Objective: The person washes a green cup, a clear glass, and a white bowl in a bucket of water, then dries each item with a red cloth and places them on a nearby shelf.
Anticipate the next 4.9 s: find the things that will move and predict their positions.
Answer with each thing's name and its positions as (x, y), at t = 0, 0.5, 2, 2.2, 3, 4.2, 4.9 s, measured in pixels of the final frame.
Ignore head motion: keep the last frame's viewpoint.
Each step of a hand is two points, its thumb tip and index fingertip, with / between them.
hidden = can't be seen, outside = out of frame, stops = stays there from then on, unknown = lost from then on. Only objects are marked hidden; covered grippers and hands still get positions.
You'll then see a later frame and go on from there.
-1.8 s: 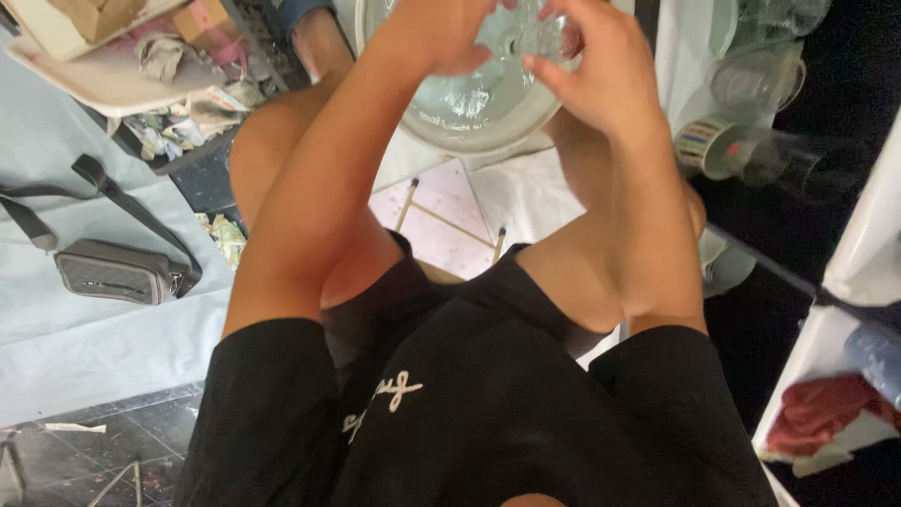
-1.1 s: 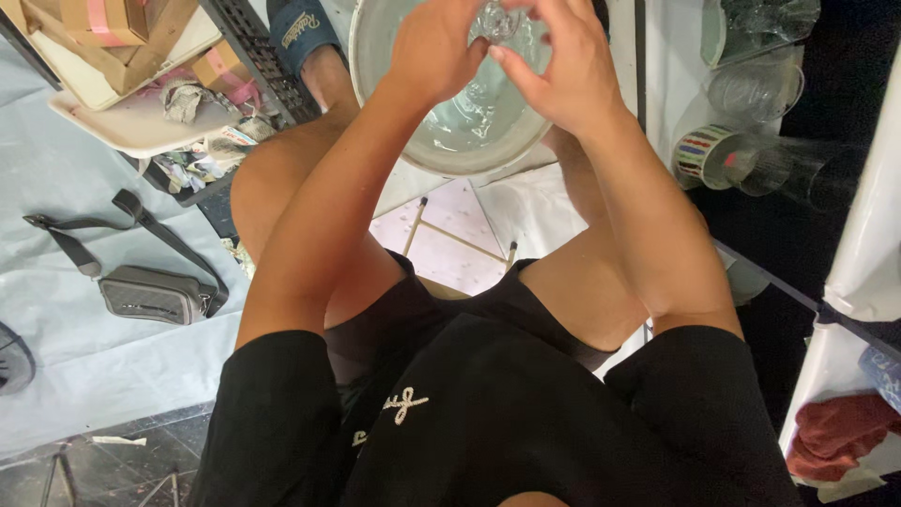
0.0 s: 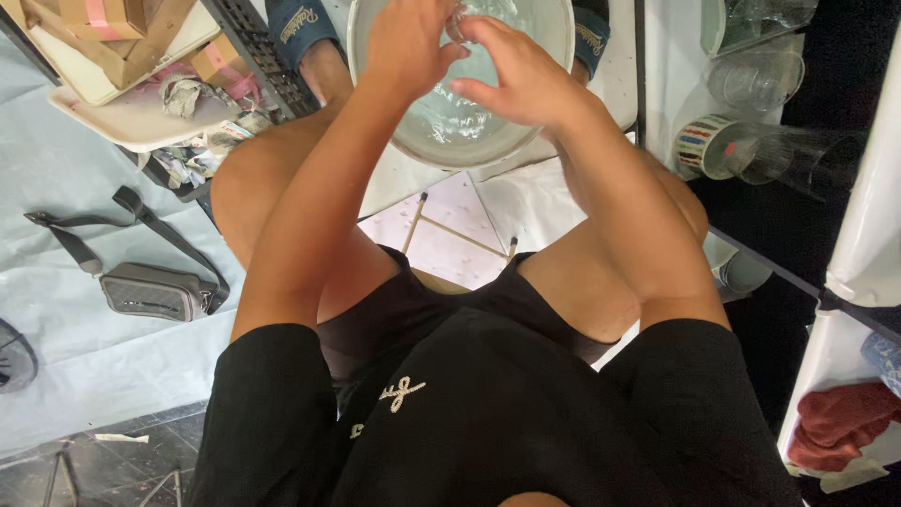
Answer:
small clear glass: (459, 24) (462, 28) (473, 66) (508, 134) (639, 385) (642, 358) hidden
white bowl with blue pattern: hidden hidden hidden hidden hidden (766, 378) (787, 408)
left hand: (465, 51)/(455, 16) (458, 66)/(435, 41) unknown
right hand: (458, 88)/(461, 34) (485, 49)/(484, 24) (469, 92)/(469, 60) (477, 73)/(487, 36) (624, 378)/(650, 376) (650, 354)/(662, 353) (766, 457)/(772, 463)

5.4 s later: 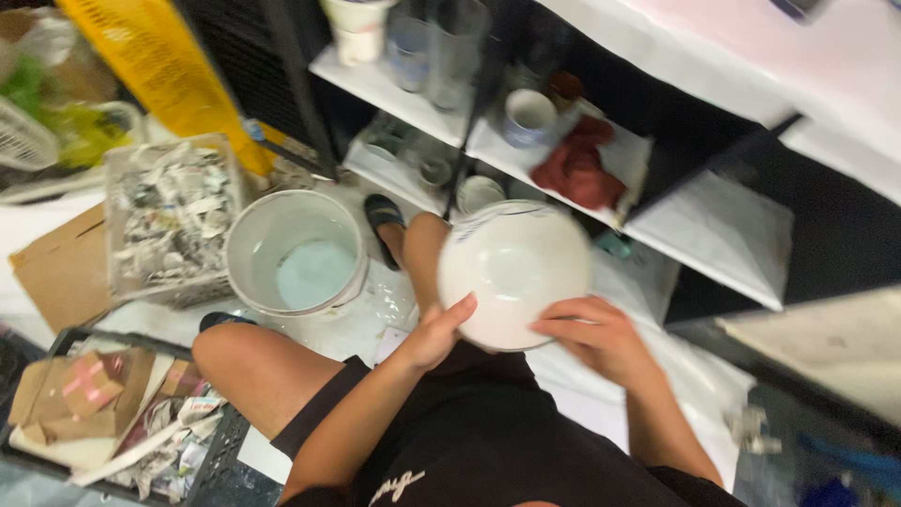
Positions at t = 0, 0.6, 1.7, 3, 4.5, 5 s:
white bowl with blue pattern: (515, 273) (382, 237) (334, 238) (360, 245) (349, 247) (337, 221)
left hand: (467, 296)/(489, 288) (335, 270)/(312, 239) (274, 234)/(263, 225) (305, 246)/(298, 253) (308, 249)/(299, 247) (298, 243)/(284, 231)
right hand: (548, 337)/(535, 326) (376, 213)/(376, 212) (346, 218)/(327, 212) (355, 212)/(358, 215) unknown

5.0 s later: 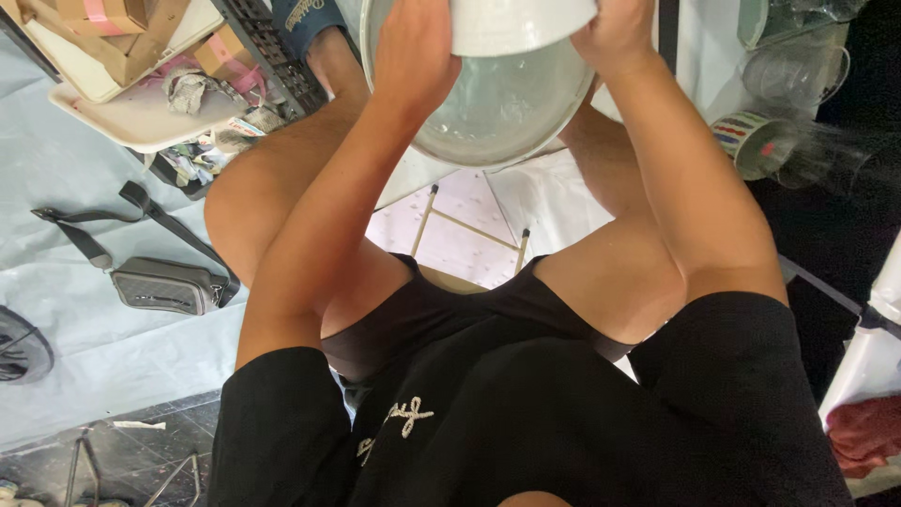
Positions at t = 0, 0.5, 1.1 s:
white bowl with blue pattern: (514, 20) (498, 14) (477, 58)
left hand: (444, 39)/(444, 5) (456, 64)/(436, 24) (447, 42)/(433, 15)

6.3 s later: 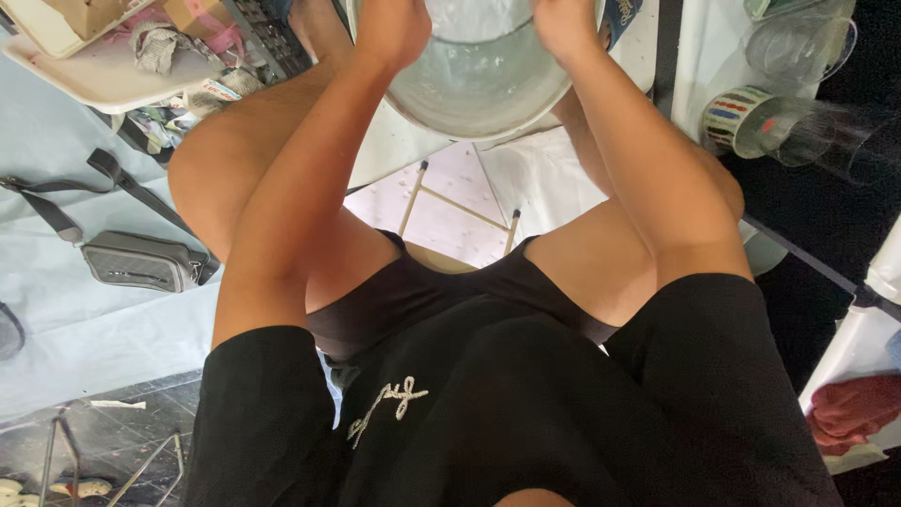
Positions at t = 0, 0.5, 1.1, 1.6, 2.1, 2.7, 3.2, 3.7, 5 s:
white bowl with blue pattern: hidden hidden (518, 36) (470, 0) (492, 15) (485, 4) outside outside outside
red cloth: (855, 411) (855, 411) (855, 411) (855, 411) (855, 411) (855, 411) (855, 411) (828, 392) outside

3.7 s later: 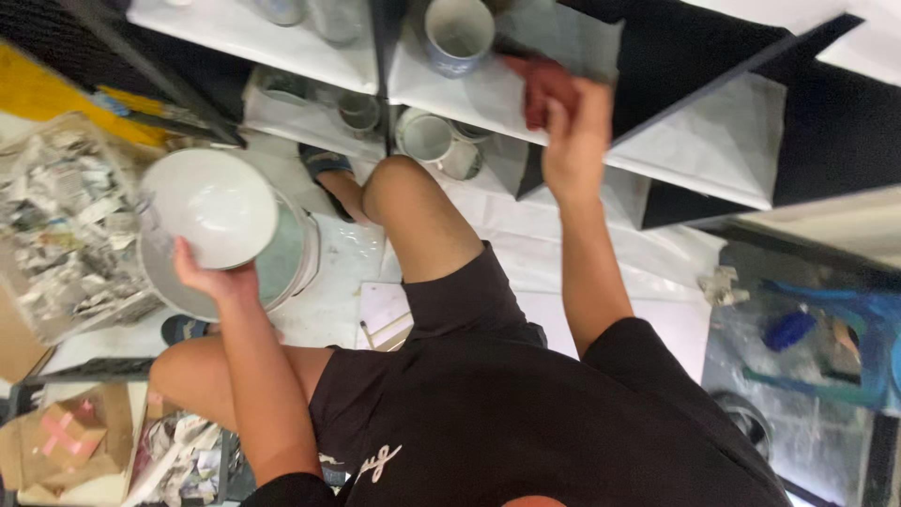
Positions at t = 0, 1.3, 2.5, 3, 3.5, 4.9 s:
white bowl with blue pattern: (210, 208) (266, 166) (227, 163) (238, 162) (238, 157) (243, 154)
red cloth: (546, 89) (285, 89) (241, 96) (238, 106) (246, 117) (238, 143)
left hand: (180, 242)/(189, 209) (296, 178)/(239, 175) (178, 191)/(188, 179) (190, 186)/(203, 187) (232, 157)/(220, 153) (199, 181)/(212, 160)
right hand: (556, 104)/(568, 85) (294, 39)/(273, 40) (245, 55)/(232, 42) (234, 79)/(224, 68) (262, 157)/(247, 129) (276, 167)/(240, 164)

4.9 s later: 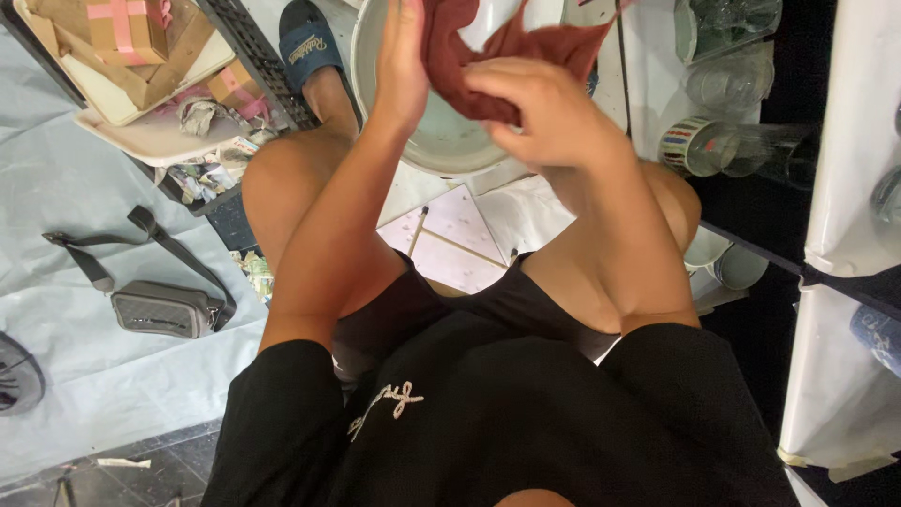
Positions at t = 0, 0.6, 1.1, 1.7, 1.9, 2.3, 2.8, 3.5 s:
white bowl with blue pattern: (472, 31) (493, 33) (444, 49) (492, 85) (494, 103) (479, 98) (472, 77) (375, 62)
red cloth: (500, 59) (589, 58) (493, 73) (563, 79) (568, 86) (561, 69) (517, 68) (446, 113)
left hand: (402, 2)/outside outside outside (483, 21)/(465, 17) (500, 54)/(480, 32) (477, 31)/(467, 7) (439, 6)/(435, 4) (423, 45)/(465, 49)
right hand: (495, 122)/(471, 73) (588, 83)/(646, 7) (462, 198)/(467, 117) (588, 78)/outside outside outside (491, 168)/(511, 10) (410, 168)/(395, 140)

